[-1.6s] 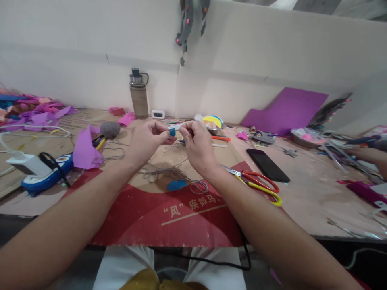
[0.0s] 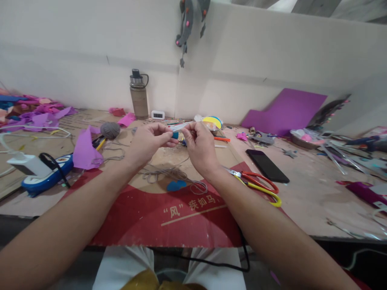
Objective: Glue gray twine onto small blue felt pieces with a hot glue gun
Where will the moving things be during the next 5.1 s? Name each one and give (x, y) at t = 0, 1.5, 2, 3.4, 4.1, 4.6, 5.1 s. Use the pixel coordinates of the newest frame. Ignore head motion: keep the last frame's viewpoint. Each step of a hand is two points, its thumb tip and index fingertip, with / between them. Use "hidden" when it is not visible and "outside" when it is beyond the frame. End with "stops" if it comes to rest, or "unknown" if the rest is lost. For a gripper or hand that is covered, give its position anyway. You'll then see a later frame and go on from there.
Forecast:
small blue felt piece: (175, 135) (176, 138) (175, 139) (174, 144) stops
left hand: (176, 133)/(171, 134) (179, 133)/(176, 138) (177, 133)/(173, 139) (175, 140)/(171, 145) (175, 139)/(173, 144) (170, 133)/(168, 137) (163, 122)/(160, 134)
right hand: (184, 129)/(185, 133) (180, 132)/(181, 139) (180, 132)/(181, 139) (177, 137)/(177, 144) (177, 138)/(179, 143) (178, 139)/(181, 144) (181, 140)/(182, 143)

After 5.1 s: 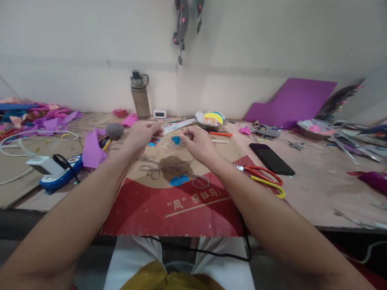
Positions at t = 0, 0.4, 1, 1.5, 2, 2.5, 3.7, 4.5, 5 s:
left hand: (163, 120)/(161, 132) (178, 140)/(177, 141) (169, 141)/(167, 144) (161, 133)/(158, 137) (165, 137)/(159, 138) (166, 132)/(159, 133) (175, 144)/(177, 145) (178, 141)/(175, 138) (171, 135)/(170, 138)

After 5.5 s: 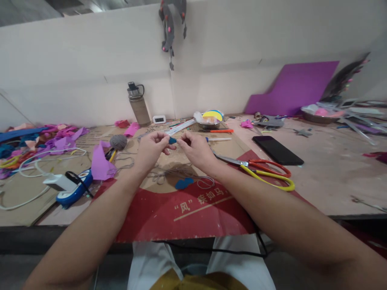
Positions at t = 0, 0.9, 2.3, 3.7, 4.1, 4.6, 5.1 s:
small blue felt piece: (172, 141) (174, 139) (172, 138) (158, 131) (155, 130) stops
blue hot glue gun: (206, 139) hidden hidden (201, 121) (184, 123) (176, 131) (175, 132)
left hand: (171, 136)/(169, 139) (173, 135)/(172, 136) (170, 134)/(167, 135) (156, 128)/(155, 131) stops
right hand: (178, 139)/(181, 146) (180, 136)/(182, 144) (179, 139)/(181, 143) (199, 134)/(198, 130) (183, 138)/(181, 133) (179, 146)/(176, 143) (177, 146)/(176, 144)

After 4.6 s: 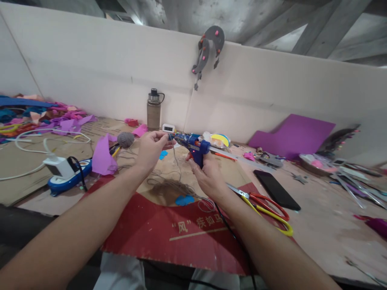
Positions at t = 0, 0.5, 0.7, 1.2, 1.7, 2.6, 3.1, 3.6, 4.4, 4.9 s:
small blue felt piece: (171, 137) (171, 138) (171, 138) (171, 136) (171, 135) (171, 135) (177, 140) (183, 145) (186, 148) (187, 149)
blue hot glue gun: (196, 146) (195, 146) (194, 147) (194, 147) (194, 146) (201, 144) (205, 157) (217, 163) hidden hidden
left hand: (169, 134)/(168, 136) (171, 136)/(169, 137) (170, 136)/(169, 137) (171, 135)/(169, 137) (170, 134)/(168, 136) (169, 133)/(165, 136) (172, 141)/(172, 142) (177, 146)/(179, 146) (186, 146)/(183, 147) (187, 147)/(184, 148)
right hand: (191, 160)/(189, 156) (191, 160)/(189, 157) (190, 160)/(189, 157) (189, 159)/(187, 153) (190, 159)/(189, 151) (195, 156)/(195, 152) (204, 158)/(212, 162) (184, 150)/(189, 149) (190, 149)/(191, 156) (192, 148)/(194, 156)

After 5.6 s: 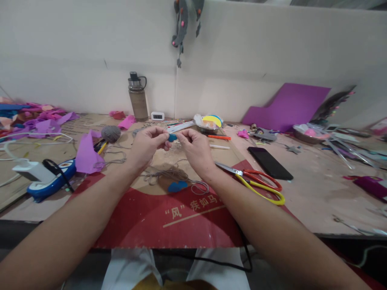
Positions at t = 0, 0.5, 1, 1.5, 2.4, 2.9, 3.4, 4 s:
left hand: (172, 135)/(169, 136) (172, 135)/(169, 136) (172, 134)/(169, 136) (172, 135)/(170, 136) (174, 135)/(173, 136) (176, 136)/(175, 139) (175, 133)/(176, 140) (174, 142)/(174, 145)

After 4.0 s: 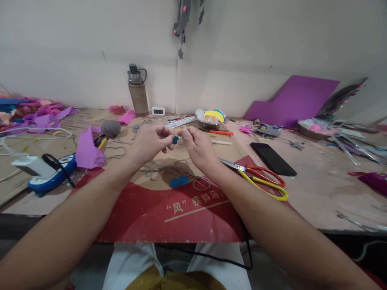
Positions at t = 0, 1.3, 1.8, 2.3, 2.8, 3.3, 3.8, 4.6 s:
small blue felt piece: (175, 139) (167, 129) (169, 131) (176, 135) (168, 126) (163, 120) (160, 120) (154, 118)
blue hot glue gun: hidden (203, 141) (203, 141) (203, 141) (203, 141) (203, 141) (195, 140) (190, 132)
left hand: (175, 137)/(175, 140) (168, 128)/(167, 128) (170, 126)/(169, 130) (177, 131)/(176, 132) (168, 125)/(166, 128) (161, 119)/(158, 121) (160, 118)/(159, 123) (154, 116)/(152, 120)
right hand: (181, 130)/(179, 139) (174, 140)/(172, 143) (179, 131)/(181, 140) (181, 134)/(181, 138) (174, 145)/(171, 146) (166, 152)/(166, 159) (198, 147)/(198, 148) unknown

